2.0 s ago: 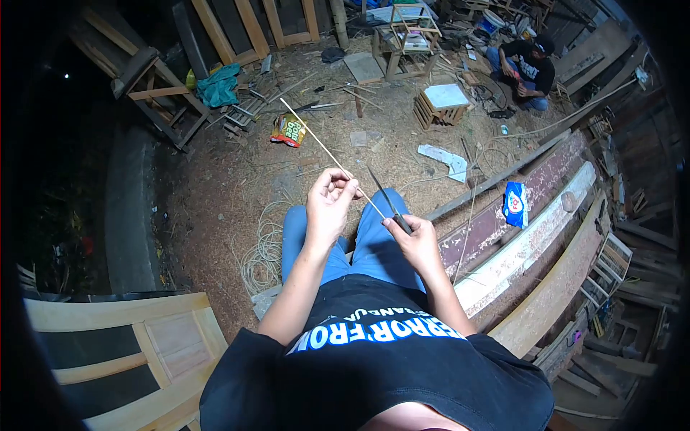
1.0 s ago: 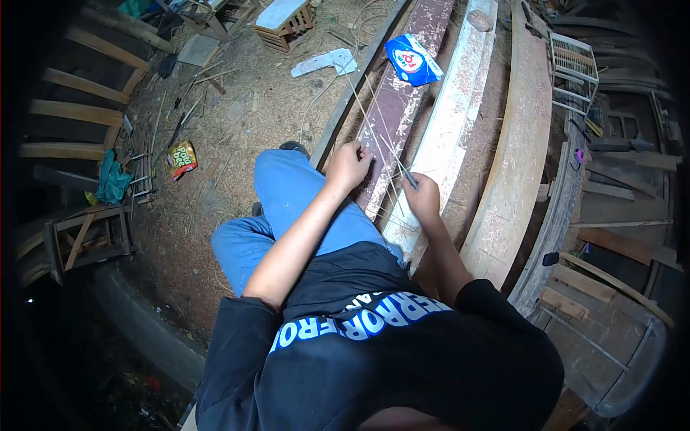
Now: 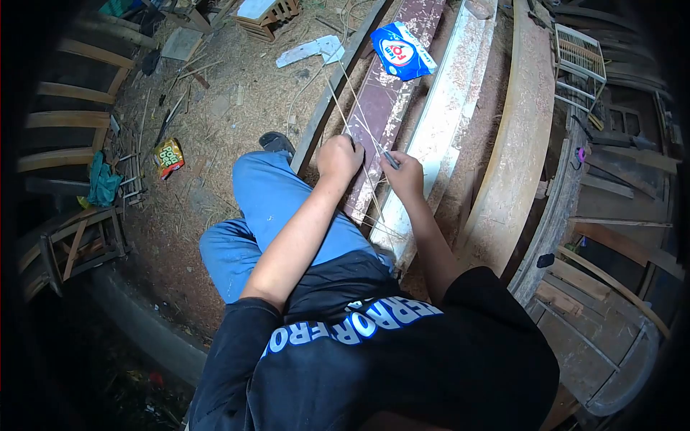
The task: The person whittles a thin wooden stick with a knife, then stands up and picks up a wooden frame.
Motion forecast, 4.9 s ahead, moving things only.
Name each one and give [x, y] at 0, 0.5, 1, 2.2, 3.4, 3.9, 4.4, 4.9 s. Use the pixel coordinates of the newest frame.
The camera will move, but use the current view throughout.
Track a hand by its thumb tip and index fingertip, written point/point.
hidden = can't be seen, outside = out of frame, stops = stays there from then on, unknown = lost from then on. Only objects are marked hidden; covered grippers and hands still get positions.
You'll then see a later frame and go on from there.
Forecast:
knife with dark handle: [387, 155] [376, 160] [373, 163] [377, 149] [219, 232] [199, 258] [189, 270] [183, 262]
thin wooden stick: [351, 135] [314, 129] [292, 123] [309, 124] [136, 237] [132, 267] [136, 289] [125, 294]
left hand: [359, 147]/[347, 150] [316, 127]/[309, 139] [293, 127]/[290, 138] [308, 123]/[309, 130] [160, 250]/[163, 249] [152, 277]/[159, 271] [149, 294]/[153, 287] [149, 305]/[153, 300]
right hand: [381, 159]/[385, 156] [372, 165]/[376, 160] [370, 168]/[373, 165] [363, 174]/[376, 180] [227, 266]/[238, 261] [211, 287]/[220, 283] [204, 297]/[213, 293] [196, 287]/[208, 284]

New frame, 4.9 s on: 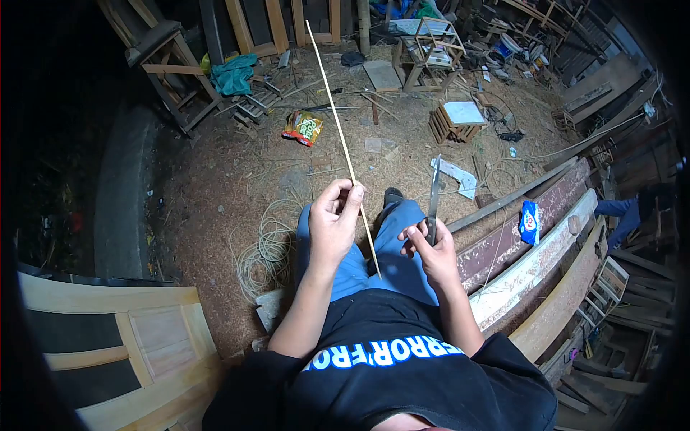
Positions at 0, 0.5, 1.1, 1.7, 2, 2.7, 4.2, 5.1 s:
knife with dark handle: [433, 205] [450, 191] [449, 141] [460, 111] [400, 164] [390, 195] [469, 125] [379, 189]
thin wooden stick: [346, 151] [358, 154] [378, 152] [420, 143] [410, 133] [425, 132] [378, 183] [378, 157]
left hand: [360, 187]/[361, 190] [368, 202]/[365, 201] [377, 209]/[370, 210] [384, 215]/[389, 217] [377, 205]/[386, 210] [377, 206]/[381, 206] [336, 246]/[339, 246] [340, 234]/[344, 236]
right hand: [409, 227]/[422, 234] [426, 213]/[439, 221] [421, 170]/[436, 173] [428, 133]/[441, 142] [413, 176]/[425, 180] [404, 204]/[428, 210] [471, 136]/[470, 146] [394, 202]/[417, 204]

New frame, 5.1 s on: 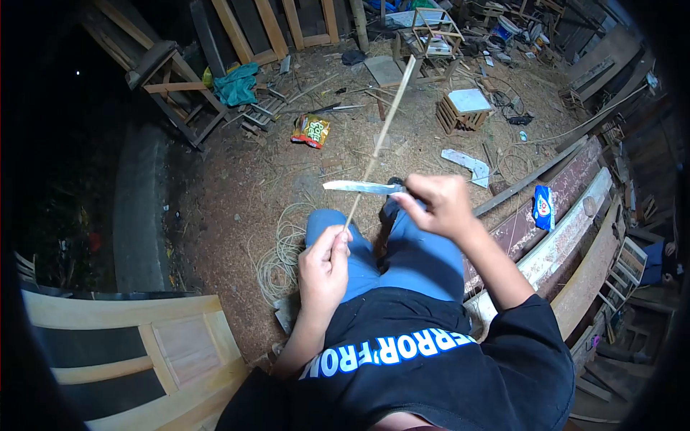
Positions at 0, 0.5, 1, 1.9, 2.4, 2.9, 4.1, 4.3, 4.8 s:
knife with dark handle: [377, 189] [395, 168] [441, 118] [398, 190] [394, 214] [388, 218] [393, 211] [395, 200] [397, 206]
thin wooden stick: [374, 156] [385, 173] [404, 197] [419, 157] [424, 162] [411, 179] [401, 195] [398, 190] [403, 199]
left hand: [342, 236]/[347, 238] [344, 256]/[348, 253] [354, 267]/[355, 265] [384, 228]/[389, 231] [379, 237]/[385, 239] [370, 249]/[375, 259] [368, 257]/[371, 269] [366, 253]/[370, 267] [370, 261]/[372, 274]
right hand: [394, 200]/[417, 200] [408, 184]/[427, 189] [434, 143]/[425, 157] [414, 204]/[411, 199] [410, 216]/[433, 216] [409, 211]/[429, 214] [413, 207]/[433, 211] [408, 209]/[430, 210] [414, 209]/[432, 213]

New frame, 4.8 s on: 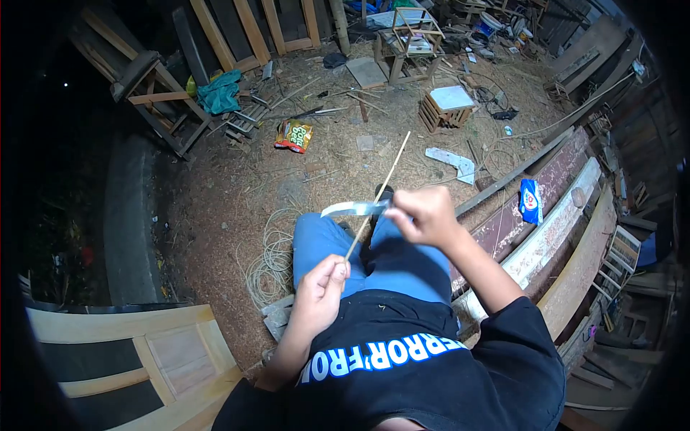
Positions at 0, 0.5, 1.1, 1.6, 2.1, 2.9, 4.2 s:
knife with dark handle: [370, 208] [379, 191] [397, 169] [397, 175] [355, 241] [354, 219] [374, 199]
thin wooden stick: [375, 201] [372, 197] [374, 191] [370, 200] [367, 193] [368, 194] [361, 196]
left hand: [344, 265]/[348, 278] [346, 260]/[351, 273] [347, 254]/[350, 265] [341, 259]/[343, 270] [342, 257]/[346, 271] [342, 255]/[346, 266] [335, 256]/[341, 265]
right hand: [387, 211]/[406, 214] [392, 205]/[410, 210] [406, 184]/[421, 192] [403, 191]/[421, 196] [373, 242]/[394, 239] [370, 225]/[392, 222] [383, 206]/[403, 208]

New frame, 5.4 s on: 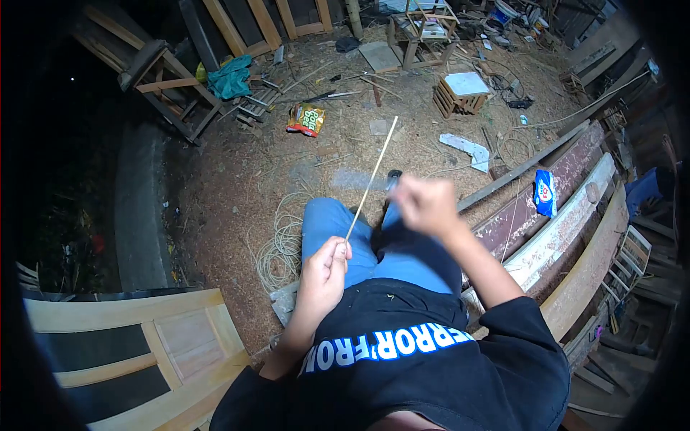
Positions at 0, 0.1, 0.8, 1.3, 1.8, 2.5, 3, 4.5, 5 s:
knife with dark handle: [374, 182] [384, 165] [407, 148] [398, 157] [382, 183] [411, 134] [396, 153] [388, 175] [366, 198]
left hand: [344, 244]/[349, 257] [347, 246]/[352, 259] [343, 252]/[348, 265] [354, 238]/[359, 251] [344, 236]/[348, 249] [344, 246]/[347, 258] [348, 241]/[352, 255] [346, 237]/[351, 247] [343, 234]/[347, 244]
right hand: [386, 195]/[406, 199] [394, 183]/[413, 188] [414, 163]/[428, 170] [401, 179]/[416, 187] [391, 193]/[413, 194] [420, 148]/[436, 159] [415, 163]/[425, 173] [402, 188]/[417, 196] [380, 205]/[404, 206]

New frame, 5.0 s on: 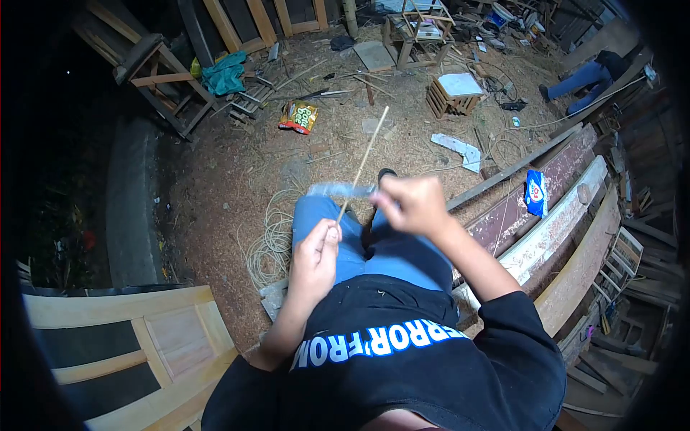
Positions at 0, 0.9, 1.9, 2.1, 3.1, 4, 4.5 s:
knife with dark handle: [357, 192] [390, 150] [357, 191] [375, 156] [357, 193] [369, 193] [407, 143]
thin wooden stick: [360, 171] [357, 186] [357, 176] [356, 177] [355, 165] [379, 179] [372, 184]
right hand: [371, 199]/[394, 200] [397, 163]/[414, 171] [371, 195]/[394, 200] [387, 168]/[406, 178] [367, 200]/[392, 203] [394, 180]/[412, 188] [417, 148]/[429, 157]

